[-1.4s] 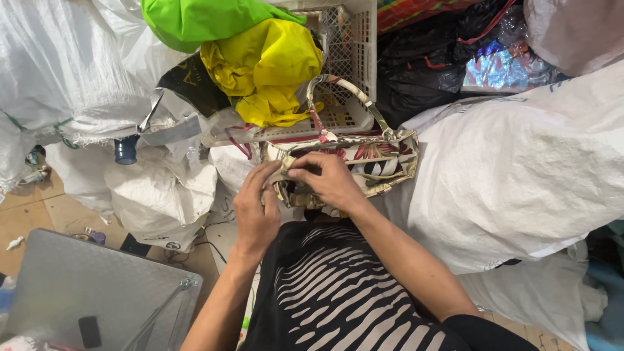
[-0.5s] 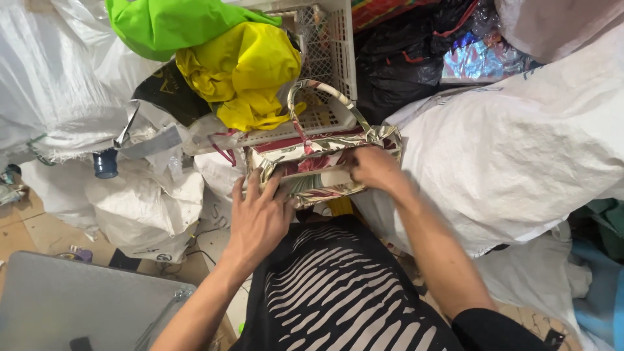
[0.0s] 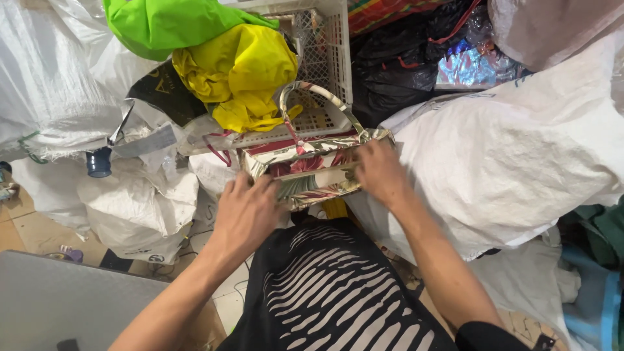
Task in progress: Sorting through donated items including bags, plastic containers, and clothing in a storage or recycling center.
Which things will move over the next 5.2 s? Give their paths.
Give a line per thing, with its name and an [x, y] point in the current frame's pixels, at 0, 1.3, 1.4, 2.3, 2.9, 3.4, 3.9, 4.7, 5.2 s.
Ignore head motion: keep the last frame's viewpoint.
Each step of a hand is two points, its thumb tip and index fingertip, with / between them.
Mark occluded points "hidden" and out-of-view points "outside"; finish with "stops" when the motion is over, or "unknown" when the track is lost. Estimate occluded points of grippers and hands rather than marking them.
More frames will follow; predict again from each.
floral tote bag: [316, 170] [319, 172] [321, 173] [317, 166] [315, 167] [313, 168] [330, 164] [307, 175] [271, 177]
left hand: [287, 208]/[276, 188] [270, 226]/[266, 187] [271, 226]/[266, 187] [371, 168]/[377, 148] [370, 168]/[370, 155] [367, 174]/[368, 157] [329, 211]/[312, 150] [198, 188]/[213, 162] [238, 208]/[252, 194]
right hand: [360, 171]/[360, 158] [286, 199]/[290, 187] [284, 197]/[289, 189] [397, 156]/[390, 149] [395, 157]/[395, 155] [398, 154]/[399, 149] [371, 190]/[378, 138] [359, 176]/[357, 165] [332, 197]/[335, 197]

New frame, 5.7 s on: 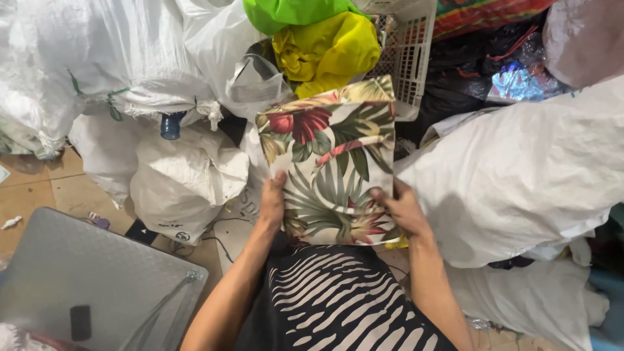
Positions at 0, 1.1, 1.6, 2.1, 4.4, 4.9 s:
floral tote bag: [330, 164] [507, 74] [512, 73] [481, 73] [484, 60] [484, 60]
white plastic crate: [375, 59] [353, 69] [346, 88] [167, 139] hidden hidden
white sack holding red basket: [252, 175] [252, 175] [252, 175] [252, 175] [305, 166] [319, 153]
left hand: [280, 172]/[290, 166] [278, 121]/[277, 130] [259, 155]/[251, 142] [152, 252]/[146, 244] unknown
right hand: [373, 190]/[374, 177] [501, 104]/[511, 111] [501, 113]/[523, 103] [495, 72]/[526, 74] [335, 95]/[342, 106] [366, 97]/[369, 106]

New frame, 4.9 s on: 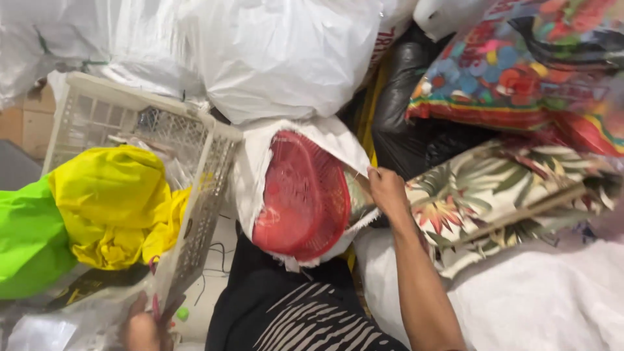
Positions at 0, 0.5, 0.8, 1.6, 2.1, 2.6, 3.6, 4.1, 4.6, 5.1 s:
white plastic crate: hidden [170, 145] [178, 163] [282, 127] [283, 107] [212, 121] [199, 113] stops
yellow fabric bag: [115, 205] [115, 205] [115, 205] [115, 205] [115, 205] [291, 111] [344, 132] stops
green fabric bag: [29, 239] [29, 239] [29, 239] [29, 239] [29, 239] [29, 239] [29, 239] [212, 6] outside [263, 152]
black and clear plastic bag bundle: [73, 312] [73, 312] [73, 312] [73, 312] [73, 312] [73, 312] [255, 114] [308, 130] outside [542, 206]
white sack holding red basket: [302, 193] [316, 188] [331, 190] [284, 218] stops
right hand: [368, 166]/[370, 174] [358, 177]/[369, 157] [383, 158]/[391, 144] [385, 186]/[399, 165] [229, 117]/[253, 45] [384, 103]/[395, 72] [270, 133]/[340, 44] [370, 121]/[378, 122] [621, 286]/[623, 257] [483, 266]/[484, 264]

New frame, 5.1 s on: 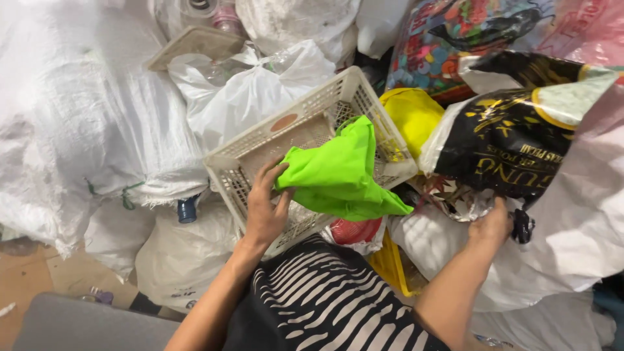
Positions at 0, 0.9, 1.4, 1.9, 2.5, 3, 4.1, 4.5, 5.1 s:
white plastic crate: [310, 161] [310, 161] [310, 161] [302, 166] [345, 148] [343, 157] [347, 152] [364, 153] [364, 153]
yellow fabric bag: [411, 117] [411, 117] [411, 117] [411, 117] [411, 117] [411, 117] [524, 67] [386, 154] [326, 150]
green fabric bag: [339, 177] [538, 191] [535, 153] [496, 180] stops
black and clear plastic bag bundle: [512, 132] [548, 99] [575, 103] [574, 135] stops
beige perforated tray: [283, 148] [283, 148] [302, 169] [304, 193] [315, 178] [313, 149] stops
left hand: [290, 189]/[284, 163] [338, 173]/[318, 145] [308, 210]/[293, 186] [239, 196]/[203, 186] [266, 131]/[260, 118] [265, 164]/[258, 154] [276, 154]/[248, 137] [308, 162]/[279, 123] [280, 136]/[294, 136]
right hand: [499, 194]/[498, 194] [563, 208]/[606, 204] [503, 182]/[553, 161] [541, 188]/[563, 187] [341, 179]/[346, 134] [339, 139]/[344, 136] [556, 116]/[570, 100] [476, 129]/[469, 108] [424, 139]/[444, 112]

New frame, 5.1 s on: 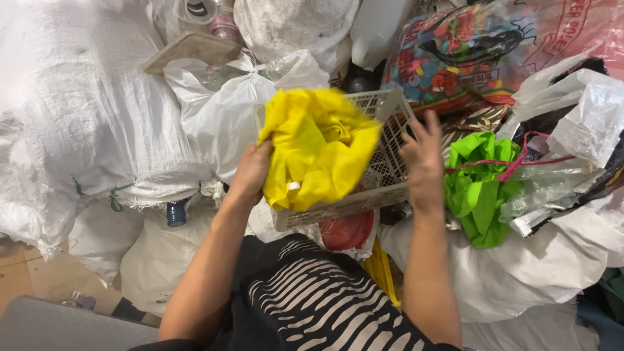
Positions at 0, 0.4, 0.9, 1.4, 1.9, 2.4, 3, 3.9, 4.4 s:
yellow fabric bag: [314, 148] [304, 151] [308, 141] [310, 142] [304, 159] [300, 152] [304, 154] [307, 151] [309, 142]
left hand: [272, 139]/[286, 139] [265, 130]/[283, 134] [233, 132]/[248, 124] [238, 134]/[253, 129] [256, 152]/[270, 152] [240, 151]/[255, 141] [241, 148]/[257, 139] [260, 141]/[259, 135] [315, 147]/[331, 144]
right hand: [410, 144]/[430, 119] [323, 181]/[323, 163] [341, 184]/[383, 102] [341, 170]/[371, 110] [296, 168]/[291, 156] [306, 145]/[301, 145] [309, 161]/[299, 145] [318, 166]/[300, 148] [365, 146]/[349, 138]

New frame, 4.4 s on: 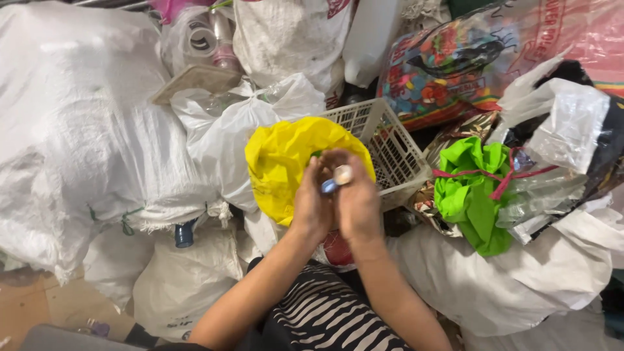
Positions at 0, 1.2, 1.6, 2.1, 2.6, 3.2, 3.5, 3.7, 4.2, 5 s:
yellow fabric bag: [297, 166] [297, 166] [297, 166] [297, 166] [312, 170] [357, 154] [314, 139] [261, 115] [354, 158] [328, 178]
small bottle caps: [336, 179] outside hidden hidden hidden hidden hidden hidden hidden hidden
white sack with pink print: [293, 41] outside outside [283, 46] stops
left hand: [310, 164]/[325, 160] outside outside [225, 7]/[228, 16] [272, 173]/[269, 158] [325, 203]/[285, 153] [277, 176]/[270, 154] [244, 159]/[230, 143] [301, 188]/[308, 179] [320, 191]/[321, 168]
right hand: [355, 159]/[339, 152] outside outside [381, 5]/outside [343, 192]/[364, 141] [397, 156]/[383, 142] [408, 158]/[418, 145] [411, 161]/[447, 131] [408, 170]/[398, 155] [364, 184]/[361, 156]

